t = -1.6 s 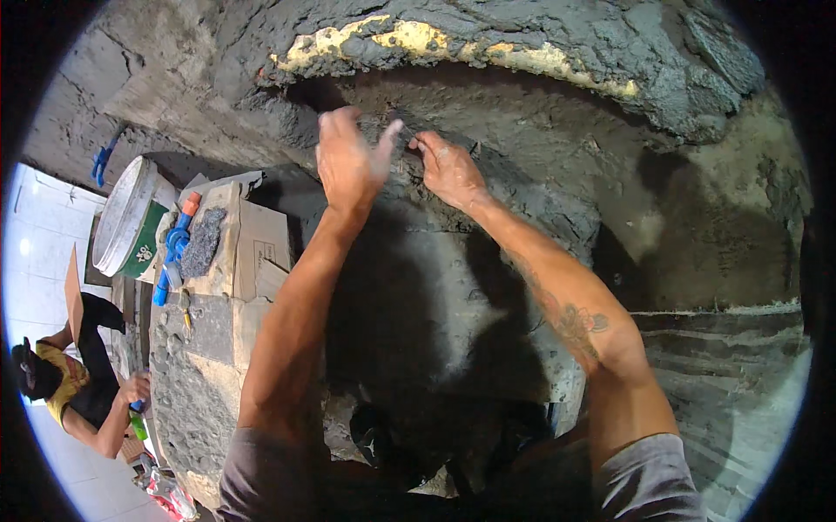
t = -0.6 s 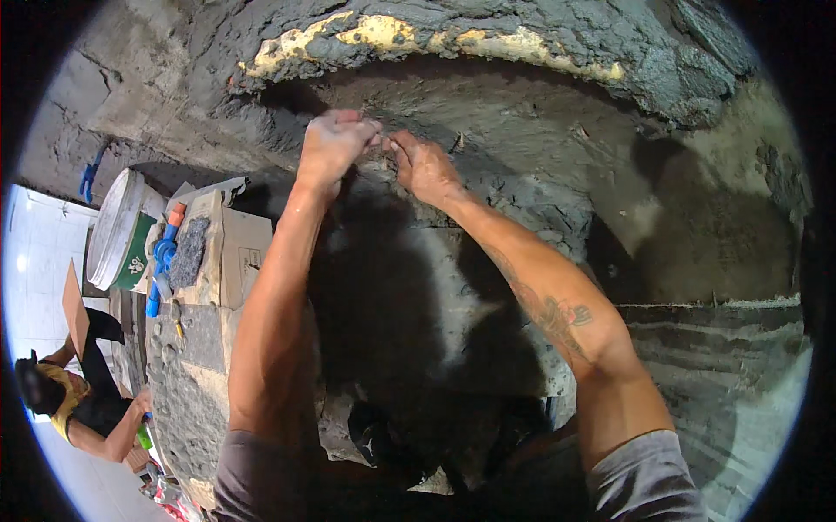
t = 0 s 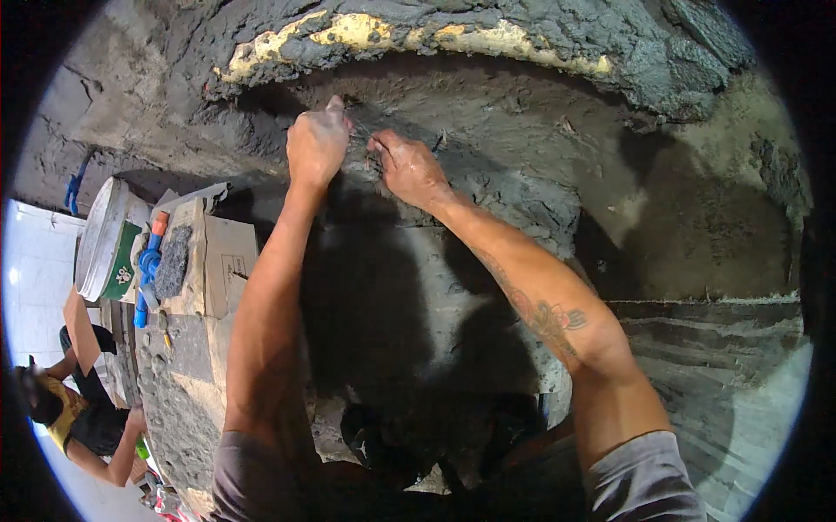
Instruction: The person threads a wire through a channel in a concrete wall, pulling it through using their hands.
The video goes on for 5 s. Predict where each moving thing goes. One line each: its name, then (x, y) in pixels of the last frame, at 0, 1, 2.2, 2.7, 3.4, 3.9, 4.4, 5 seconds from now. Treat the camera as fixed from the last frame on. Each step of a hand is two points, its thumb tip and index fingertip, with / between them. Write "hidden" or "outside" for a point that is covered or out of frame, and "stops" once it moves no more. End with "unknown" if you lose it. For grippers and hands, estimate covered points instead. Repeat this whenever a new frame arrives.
thin wire with coiled bundle: (359, 133) (393, 145) (373, 179) (381, 175) (425, 248) (390, 228) (371, 249) (393, 267)
left hand: (341, 100)/(339, 123) (353, 92)/(354, 114) (366, 160)/(358, 167) (373, 160)/(365, 164) (363, 168)/(359, 171) (371, 171)/(366, 172) (353, 187)/(362, 172) (373, 177)/(359, 174)
right hand: (384, 144)/(376, 137) (411, 176)/(420, 196) (370, 172)/(376, 194) (376, 172)/(384, 188) (376, 158)/(378, 163) (371, 164)/(373, 163) (339, 180)/(341, 175) (359, 221)/(363, 221)

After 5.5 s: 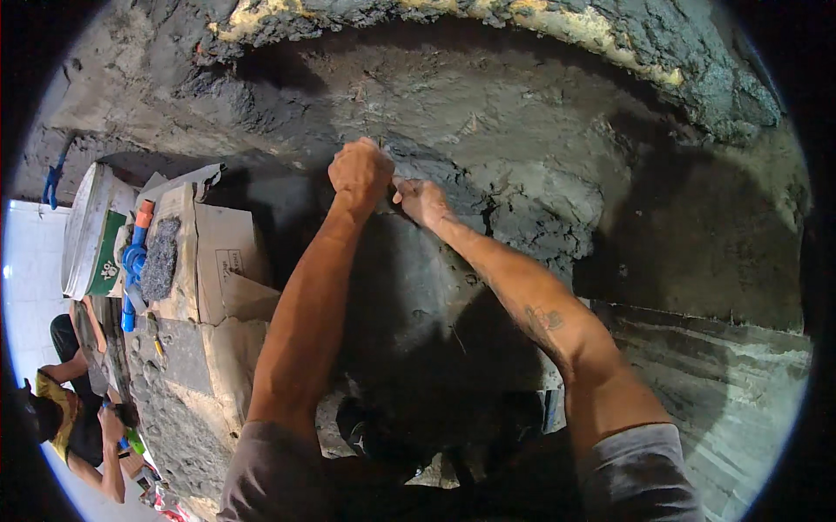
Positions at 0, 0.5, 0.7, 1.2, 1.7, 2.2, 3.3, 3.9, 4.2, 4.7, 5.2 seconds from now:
thin wire with coiled bundle: (435, 274) (426, 249) (449, 220) (465, 209) (482, 234) (519, 254) (573, 221) (580, 322) (584, 324) (584, 324) (575, 324)
left hand: (394, 144)/(370, 148) (384, 160)/(379, 157) (396, 159)/(397, 156) (394, 131)/(404, 149) (400, 133)/(406, 146) (398, 131)/(407, 144) (398, 130)/(407, 141) (467, 135)/(449, 124) (468, 137)/(459, 129) (475, 134)/(466, 121) (479, 125)/(470, 121)
right hand: (402, 178)/(403, 188) (418, 151)/(428, 164) (436, 151)/(438, 169) (440, 141)/(438, 161) (462, 166)/(460, 189) (501, 172)/(511, 198) (527, 114)/(543, 142) (525, 111)/(539, 130) (530, 104)/(548, 123) (534, 106)/(550, 127) (523, 145)/(532, 152)

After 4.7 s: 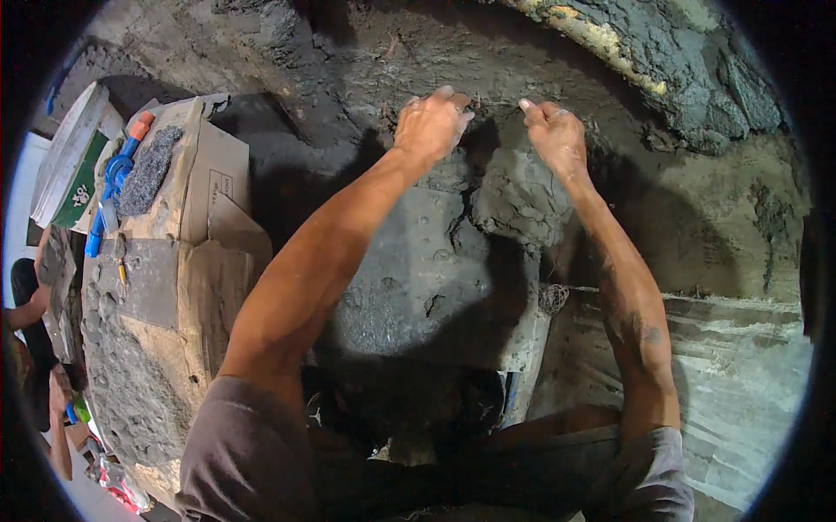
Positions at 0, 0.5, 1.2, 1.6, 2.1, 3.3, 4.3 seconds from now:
thin wire with coiled bundle: (553, 298) (542, 300) (484, 211) (501, 228) (534, 215) (623, 249) (610, 236)
left hand: (469, 113)/(462, 101) (474, 107)/(466, 102) (444, 86)/(445, 86) (481, 108)/(472, 92) (494, 125)/(500, 106) (557, 147)/(577, 116) (572, 146)/(578, 120)
right hand: (528, 97)/(537, 119) (509, 132)/(515, 141) (447, 116)/(450, 116) (518, 102)/(505, 105) (529, 137)/(532, 153) (603, 122)/(604, 133) (602, 128)/(604, 128)

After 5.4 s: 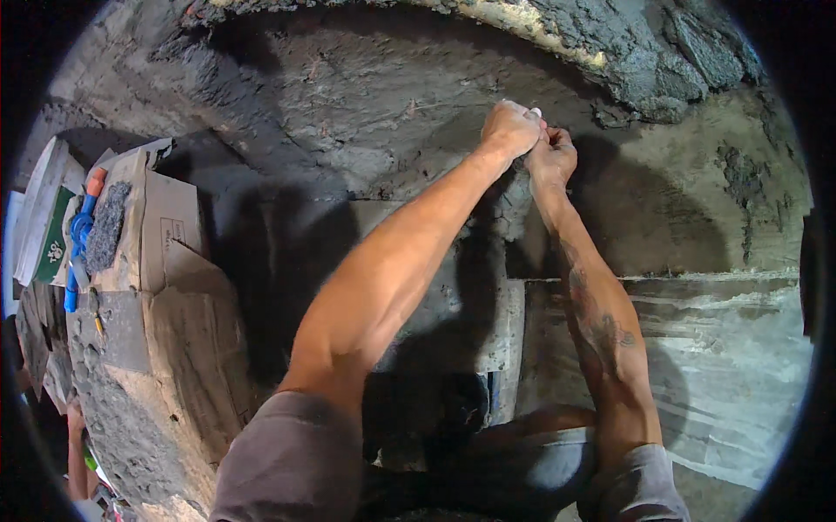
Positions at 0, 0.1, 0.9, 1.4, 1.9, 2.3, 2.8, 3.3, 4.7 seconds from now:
thin wire with coiled bundle: (503, 209) (483, 251) (524, 288) (535, 281) (539, 289) (497, 283) (483, 273) (430, 258) (451, 245)
left hand: (539, 108)/(541, 124) (537, 116)/(535, 127) (499, 129)/(507, 105) (526, 125)/(517, 121) (547, 122)/(529, 127) (529, 127)/(509, 132) (494, 209)/(503, 216) (457, 216)/(457, 222) (461, 208)/(464, 203)
right hand: (539, 122)/(541, 131) (542, 125)/(544, 136) (555, 108)/(555, 113) (555, 138)/(546, 143) (502, 165)/(505, 167) (502, 157)/(500, 149) (511, 147)/(499, 142) (523, 127)/(513, 127) (505, 156)/(514, 160)

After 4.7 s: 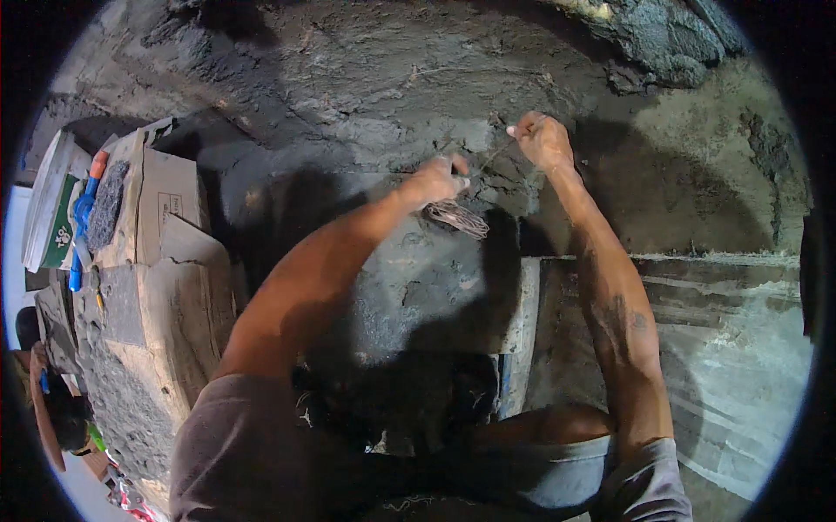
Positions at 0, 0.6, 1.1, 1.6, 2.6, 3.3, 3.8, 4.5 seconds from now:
thin wire with coiled bundle: (456, 218) (496, 125) (495, 120) (483, 124) (518, 123) (496, 151) (476, 153) (467, 150)
left hand: (466, 179)/(469, 174) (469, 139)/(471, 135) (463, 140)/(465, 135) (464, 130)/(461, 128) (510, 118)/(498, 118) (534, 182)/(535, 161) (520, 173)/(518, 166) (509, 182)/(504, 180)
right hand: (511, 124)/(521, 128) (511, 119)/(519, 120) (506, 114)/(514, 122) (493, 122)/(504, 125) (509, 118)/(502, 119) (514, 120)/(519, 120) (513, 124)/(522, 125) (508, 130)/(509, 126)

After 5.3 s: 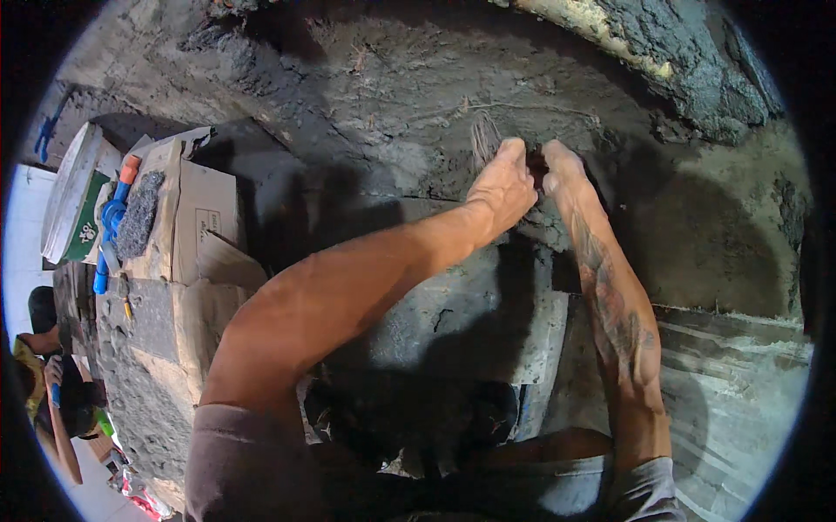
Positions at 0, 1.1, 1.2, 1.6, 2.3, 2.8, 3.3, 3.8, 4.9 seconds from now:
thin wire with coiled bundle: (486, 141) (422, 170) (409, 169) (363, 126) (322, 116) (291, 136) (276, 139) (284, 124) (290, 120)
left hand: (516, 186)/(509, 174) (463, 155)/(444, 136) (452, 138)/(431, 127) (386, 86)/(382, 96) (337, 51)/(337, 58) (321, 80)/(320, 85) (308, 89)/(304, 93) (308, 74)/(301, 73) (306, 71)/(297, 67)
right hand: (546, 143)/(543, 151) (496, 201)/(493, 203) (499, 192)/(497, 193) (485, 156)/(473, 169) (409, 105)/(391, 107) (407, 101)/(391, 105) (410, 116)/(397, 132) (440, 163)/(433, 175) (435, 137)/(429, 152)

